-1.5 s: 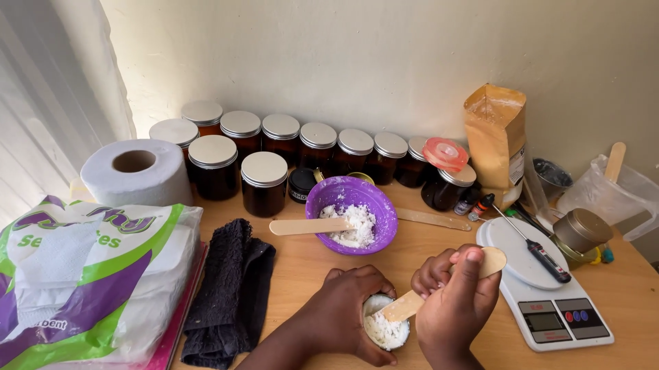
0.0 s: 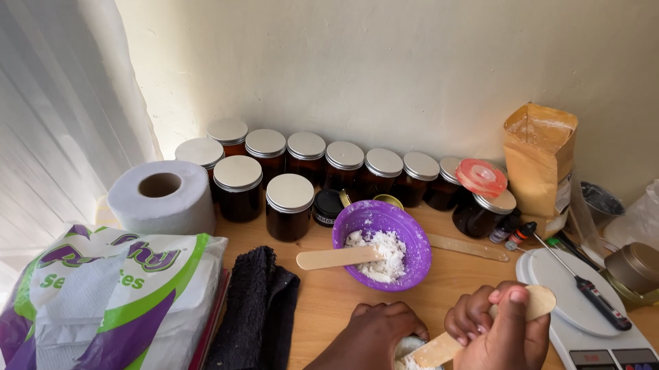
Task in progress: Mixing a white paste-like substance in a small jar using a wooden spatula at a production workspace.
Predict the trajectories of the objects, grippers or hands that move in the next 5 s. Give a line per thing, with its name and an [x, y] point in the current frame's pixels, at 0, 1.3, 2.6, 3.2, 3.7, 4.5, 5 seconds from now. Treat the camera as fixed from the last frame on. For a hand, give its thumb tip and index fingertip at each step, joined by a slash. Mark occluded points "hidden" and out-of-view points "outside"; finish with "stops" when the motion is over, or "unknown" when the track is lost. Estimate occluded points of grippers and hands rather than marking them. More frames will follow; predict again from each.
wooden spatula: [479, 329] [492, 328] [511, 327] [474, 342] [474, 326] [495, 333] [501, 321]
left hand: [417, 366]/[424, 341] [417, 359]/[427, 334] outside/[426, 307] [416, 357]/[423, 334] [418, 362]/[423, 338] outside/[423, 327] outside/[425, 331]
right hand: [521, 287]/[497, 303] [510, 298]/[497, 327] [534, 288]/[517, 314] [488, 313]/[474, 357] [485, 297]/[477, 333] [505, 306]/[502, 338] [452, 350]/outside

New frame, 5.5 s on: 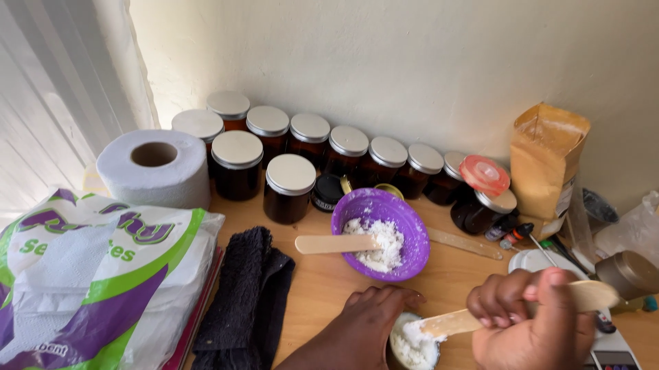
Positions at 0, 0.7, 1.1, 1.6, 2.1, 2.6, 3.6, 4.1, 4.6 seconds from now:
wooden spatula: [515, 311] [508, 334] [497, 339] [483, 311] [503, 319] [484, 319] [471, 309] [465, 305] [478, 313]
left hand: outside/[421, 300] [402, 361]/[419, 323] [405, 363]/[421, 322] outside/[415, 321] outside/[422, 308] [406, 364]/[417, 320] [409, 360]/[421, 326] [409, 368]/[418, 329] [405, 362]/[418, 338]
right hand: [555, 272]/[533, 302] [529, 305]/[510, 327] [518, 313]/[497, 346] [513, 273]/[493, 304] [528, 285]/[510, 309] [504, 292]/[493, 311] [457, 357]/[451, 366] [492, 248]/[481, 277] [498, 268]/[476, 287]

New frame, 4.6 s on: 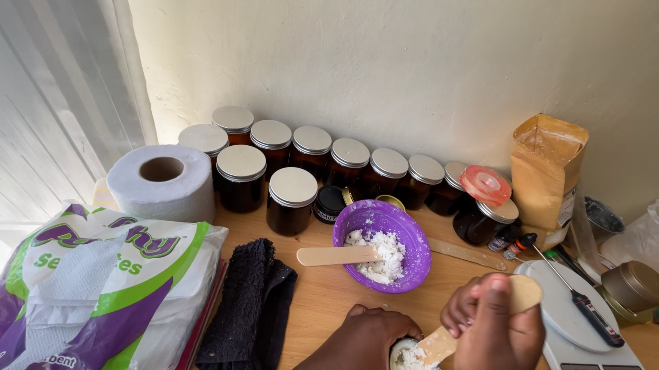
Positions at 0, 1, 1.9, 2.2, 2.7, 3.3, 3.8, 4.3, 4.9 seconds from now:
wooden spatula: [478, 323] [478, 318] [478, 276] [456, 278] [458, 280] [454, 273] [456, 277] [458, 277] [441, 275]
small jar of white paste: [412, 357] [410, 354] [413, 355] [415, 359] [415, 357] [409, 346] stops
left hand: outside/[421, 348] [409, 367]/[413, 342] outside/[414, 346] outside/[414, 347] outside/[414, 344] [410, 358]/[415, 340] [412, 359]/[415, 341] [414, 354]/[416, 342] [413, 361]/[415, 343]
right hand: [497, 278]/[476, 297] [514, 265]/[497, 285] [532, 277]/[521, 266] [507, 284]/[486, 265] [513, 293]/[474, 282] [514, 284]/[478, 282] [504, 282]/[471, 283] [509, 284]/[477, 285] [493, 284]/[468, 282]

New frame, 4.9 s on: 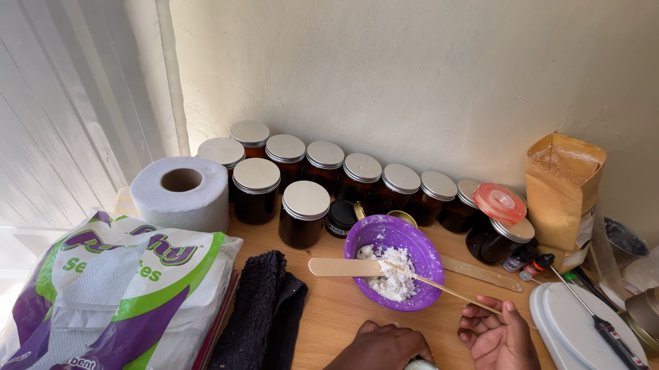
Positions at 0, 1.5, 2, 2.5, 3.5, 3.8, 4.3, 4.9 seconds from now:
wooden spatula: [453, 293] [452, 289] [451, 289] [450, 288] [530, 321] [543, 357] outside outside
small jar of white paste: [420, 366] outside outside stops
left hand: outside/[427, 363] outside/[433, 369] outside outside outside outside outside outside/[434, 365]
right hand: [508, 303]/[482, 301] [509, 299]/[479, 298] [509, 301]/[479, 299] [508, 301]/[478, 298] [594, 303]/[562, 322] [578, 320]/[561, 350] [622, 366]/[586, 349] outside

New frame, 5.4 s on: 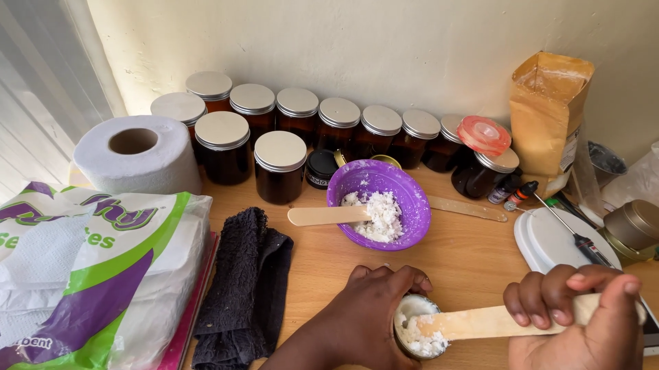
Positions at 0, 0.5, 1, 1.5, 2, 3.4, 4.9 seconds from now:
wooden spatula: [527, 320] [488, 338] [525, 335] [469, 338] [516, 336] [526, 323] [498, 313]
left hand: outside/[426, 295] [430, 358]/[424, 297] [428, 357]/[420, 295] [427, 359]/[423, 299] [422, 354]/[421, 293] [416, 351]/[439, 310] [422, 351]/[430, 311]
right hand: [633, 284]/[577, 294] [556, 345]/outside [602, 294]/[550, 311] [557, 346]/[513, 369] [527, 298]/[497, 329] [572, 307]/[508, 332] [539, 256]/[509, 302]

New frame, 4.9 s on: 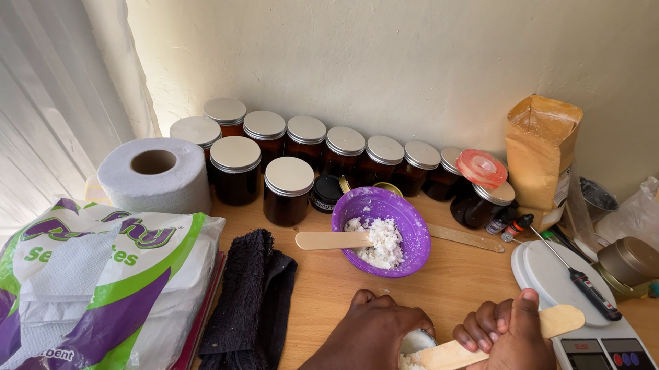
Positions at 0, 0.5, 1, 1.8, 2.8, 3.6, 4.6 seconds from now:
wooden spatula: [494, 341] [486, 332] [476, 319] [468, 309] [459, 278] [460, 263] [459, 264]
small jar of white paste: [417, 350] [417, 351] [422, 351] [423, 349] [436, 337] stops
left hand: outside/[428, 336] outside/[430, 335] outside/[436, 334] outside/[437, 328] [417, 296]/[432, 301] [424, 313]/[413, 263] [389, 286]/[374, 257]
right hand: [533, 287]/[505, 331] [519, 292]/[495, 318] [511, 286]/[473, 300] [499, 270]/[478, 291] [502, 264]/[476, 267] [483, 268]/[458, 258] [486, 268]/[468, 267]

